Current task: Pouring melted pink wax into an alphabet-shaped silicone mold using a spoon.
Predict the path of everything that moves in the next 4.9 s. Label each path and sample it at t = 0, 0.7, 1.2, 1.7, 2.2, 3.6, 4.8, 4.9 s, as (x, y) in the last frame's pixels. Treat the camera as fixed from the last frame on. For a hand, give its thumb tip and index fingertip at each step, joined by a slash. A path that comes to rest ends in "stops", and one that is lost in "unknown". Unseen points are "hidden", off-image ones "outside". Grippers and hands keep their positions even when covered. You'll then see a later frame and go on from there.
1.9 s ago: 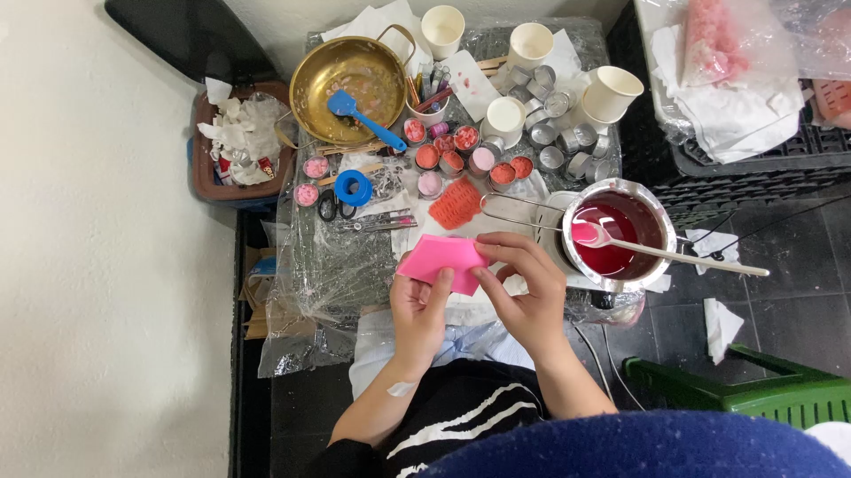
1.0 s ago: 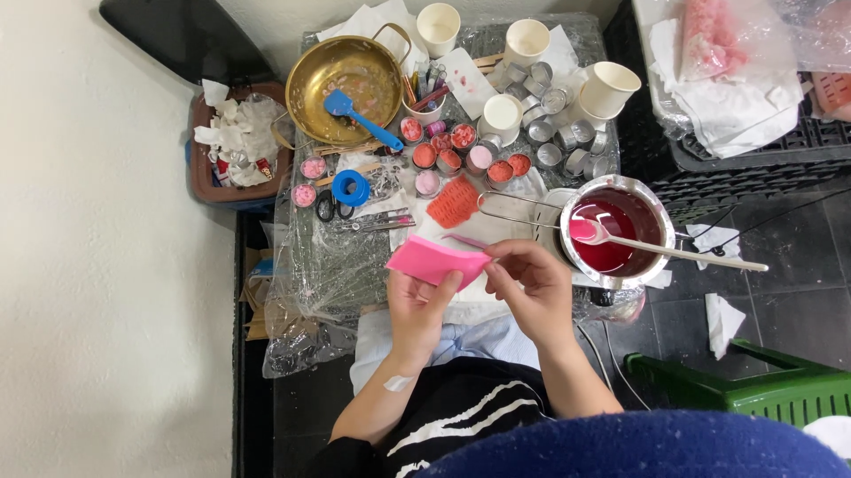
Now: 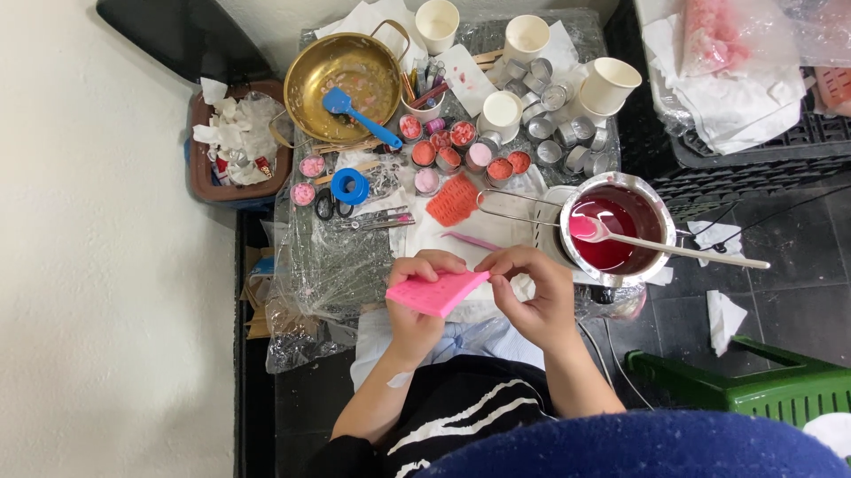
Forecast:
pink silicone alphabet mold: (437, 291) (436, 288) (439, 292) (437, 285) (438, 272) (438, 257) (429, 244) (431, 244)
thin pale pink wax scrap: hidden hidden hidden hidden hidden (465, 257) (623, 207) hidden
left hand: (456, 286)/(431, 276) (457, 285)/(430, 276) (460, 288)/(432, 278) (460, 280)/(436, 272) (453, 272)/(432, 268) (447, 258)/(452, 234) (429, 249)/(432, 220) (429, 252)/(433, 225)
right hand: (492, 275)/(495, 271) (492, 266)/(490, 263) (488, 276)/(494, 267) (493, 278)/(501, 274) (493, 274)/(500, 271) (485, 264)/(488, 257) (653, 222)/(644, 210) (661, 217)/(654, 211)

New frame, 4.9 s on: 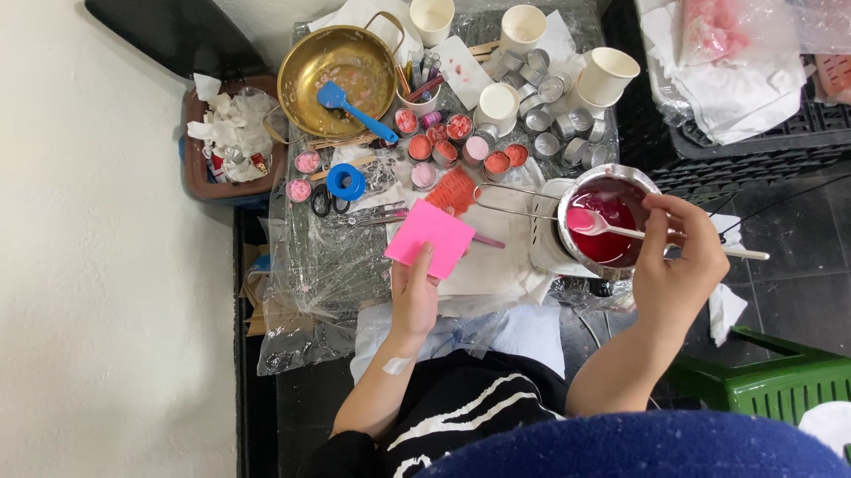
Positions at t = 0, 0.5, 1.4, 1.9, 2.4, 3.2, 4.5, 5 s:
pink silicone alphabet mold: (429, 240) (452, 250) (570, 202) (644, 207) (519, 220) (499, 221) (487, 237) (481, 238)
left hand: (427, 249)/(430, 221) (440, 252)/(455, 235) (542, 212)/(543, 158) (595, 213)/(592, 171) (511, 239)/(491, 182) (494, 236)/(479, 207) (481, 243)/(485, 226) (478, 246)/(483, 227)
right hand: (659, 207)/(653, 202) (480, 265)/(480, 242) (613, 221)/(618, 209) (664, 227)/(678, 219) (582, 239)/(594, 206) (549, 224)/(549, 221) (521, 237)/(523, 219) (518, 231)/(522, 221)

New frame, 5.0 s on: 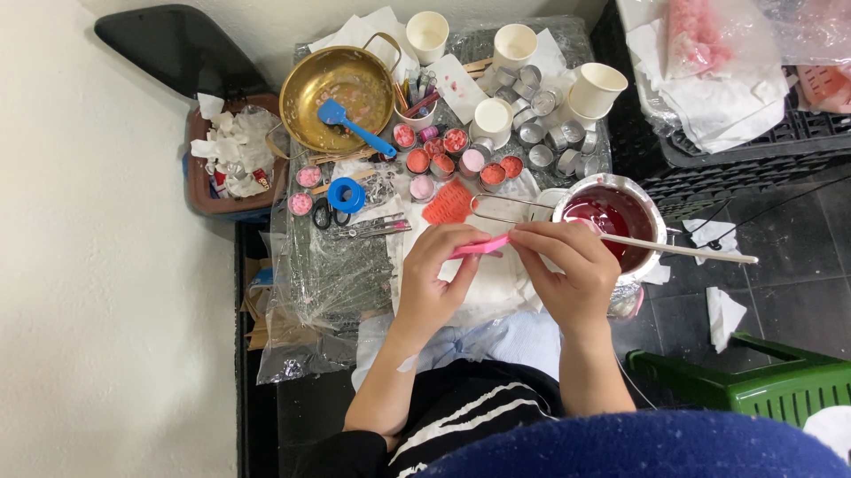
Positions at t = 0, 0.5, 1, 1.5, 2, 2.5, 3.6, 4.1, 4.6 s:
pink silicone alphabet mold: (479, 247) (480, 246) (477, 245) (479, 257) (485, 252) (467, 250) (476, 259) (466, 269) (469, 265)
right hand: (514, 241)/(518, 231) (550, 235)/(555, 227) (592, 233)/(591, 209) (511, 254)/(513, 244) (516, 256)/(519, 247) (632, 254)/(618, 237) (495, 263)/(496, 250) (497, 257)/(503, 253) (506, 260)/(513, 248)

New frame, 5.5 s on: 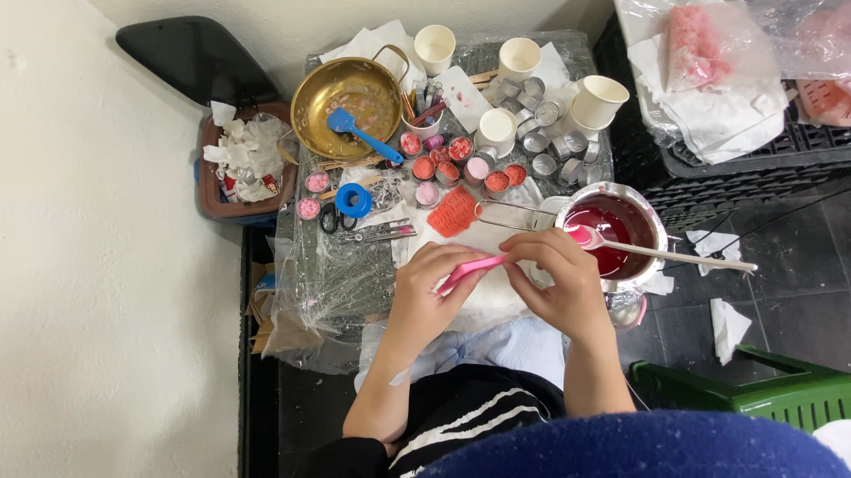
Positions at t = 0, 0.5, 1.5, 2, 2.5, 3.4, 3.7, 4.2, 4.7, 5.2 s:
pink silicone alphabet mold: (471, 268) (476, 273) (478, 270) (477, 267) (477, 269) (473, 270) (470, 269) (451, 261) (432, 255) (408, 244)
left hand: (482, 272)/(482, 257) (484, 280)/(484, 259) (477, 278)/(479, 258) (480, 274)/(479, 256) (479, 276)/(479, 254) (473, 269)/(471, 252) (471, 267)/(468, 251) (450, 257)/(445, 239) (429, 252)/(426, 237) (390, 242)/(385, 227)
right hand: (505, 263)/(511, 253) (515, 265)/(518, 260) (538, 251)/(542, 249) (510, 256)/(525, 254) (505, 258)/(519, 262) (522, 254)/(539, 256) (522, 253)/(539, 257) (584, 230)/(601, 237) (620, 228)/(616, 214) (493, 284)/(489, 270)

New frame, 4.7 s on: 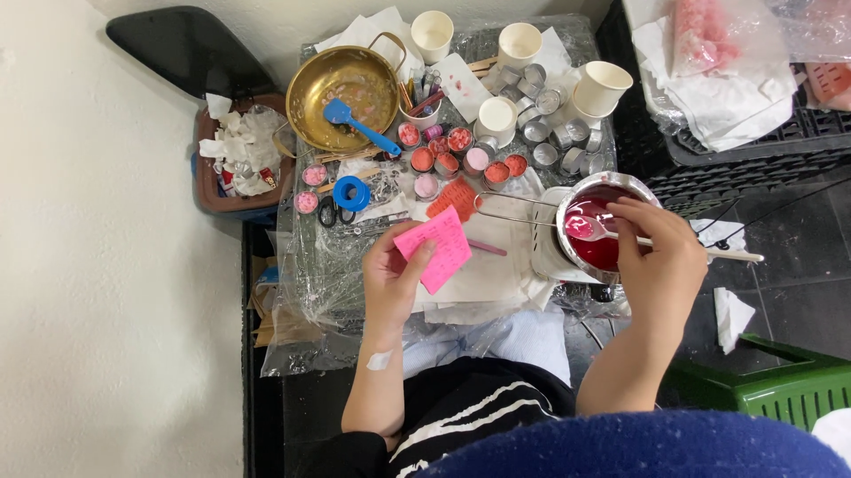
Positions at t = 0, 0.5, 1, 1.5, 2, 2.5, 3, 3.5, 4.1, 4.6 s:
pink silicone alphabet mold: (433, 248) (409, 237) (415, 240) (424, 246) (449, 258) (462, 265) (462, 266) (461, 267) (456, 268) (452, 269)
left hand: (431, 246)/(427, 230) (391, 235)/(385, 219) (390, 240)/(388, 224) (405, 243)/(406, 223) (433, 250)/(437, 231) (451, 256)/(456, 237) (456, 255)/(459, 238) (455, 255)/(460, 239) (469, 264)/(465, 245) (467, 264)/(463, 244)
right hand: (625, 223)/(621, 208) (495, 278)/(490, 264) (476, 260)/(476, 257) (634, 238)/(625, 222) (518, 252)/(522, 230) (488, 248)/(489, 232) (489, 244)/(493, 239) (489, 249)/(495, 239) (485, 257)/(488, 251) (483, 259)/(485, 243)

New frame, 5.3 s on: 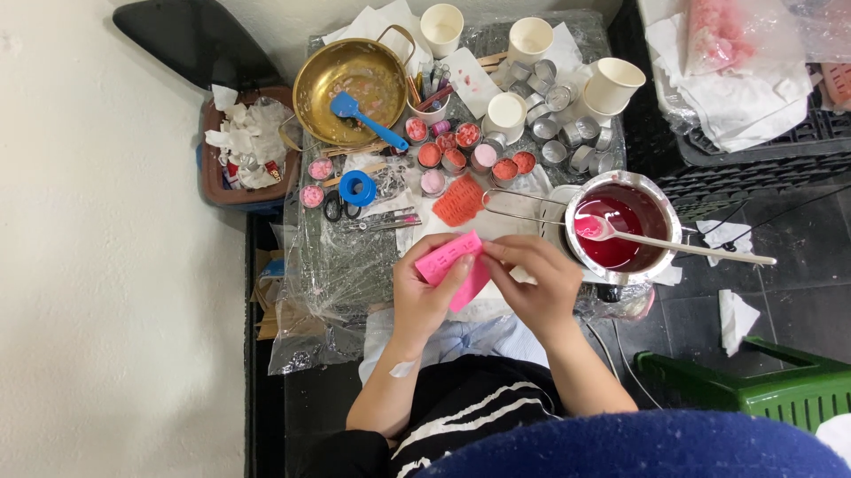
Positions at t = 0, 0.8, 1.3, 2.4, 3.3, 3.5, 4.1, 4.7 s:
pink silicone alphabet mold: (453, 267) (444, 261) (434, 262) stops
left hand: (469, 259)/(464, 242) (454, 256)/(447, 236) (439, 252)/(433, 234) (446, 255)/(437, 242) (444, 257)/(437, 243) (448, 257)/(440, 242) stops
right hand: (486, 255)/(490, 243) (477, 248)/(471, 239) (461, 246)/(460, 227) (463, 255)/(464, 247) (470, 257)/(474, 236) (462, 258)/(459, 242) (464, 253)/(460, 246) (466, 256)/(462, 249)

